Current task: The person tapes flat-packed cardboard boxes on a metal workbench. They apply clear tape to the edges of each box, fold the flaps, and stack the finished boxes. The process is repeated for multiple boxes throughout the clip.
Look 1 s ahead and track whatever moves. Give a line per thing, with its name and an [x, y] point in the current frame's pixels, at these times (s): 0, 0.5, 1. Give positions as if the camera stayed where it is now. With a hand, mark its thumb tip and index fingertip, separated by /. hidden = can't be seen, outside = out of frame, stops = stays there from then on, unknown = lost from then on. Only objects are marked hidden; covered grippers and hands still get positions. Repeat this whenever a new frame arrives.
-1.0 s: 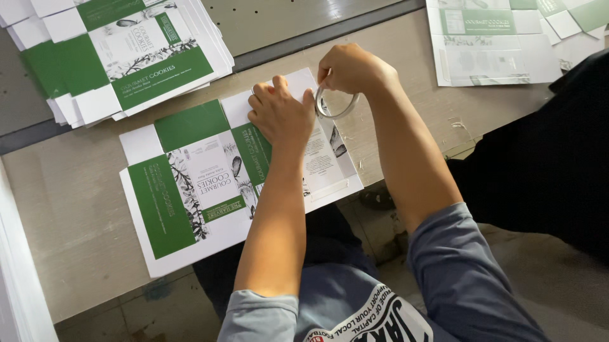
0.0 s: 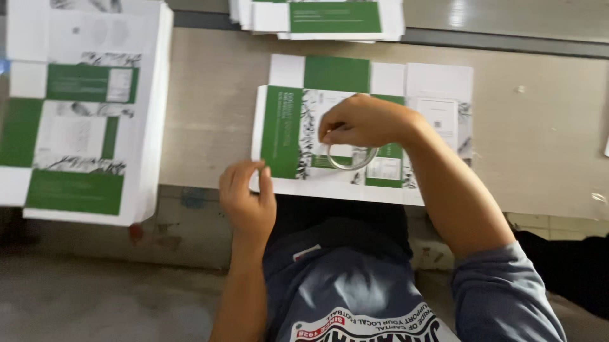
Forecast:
roll of clear tape: [351, 150] [280, 160] [274, 158]
left hand: [264, 167]/[265, 165] [252, 187]/[250, 182] [253, 185]/[252, 179]
right hand: [322, 143]/[321, 141] [255, 155]/[257, 157] [257, 152]/[255, 154]

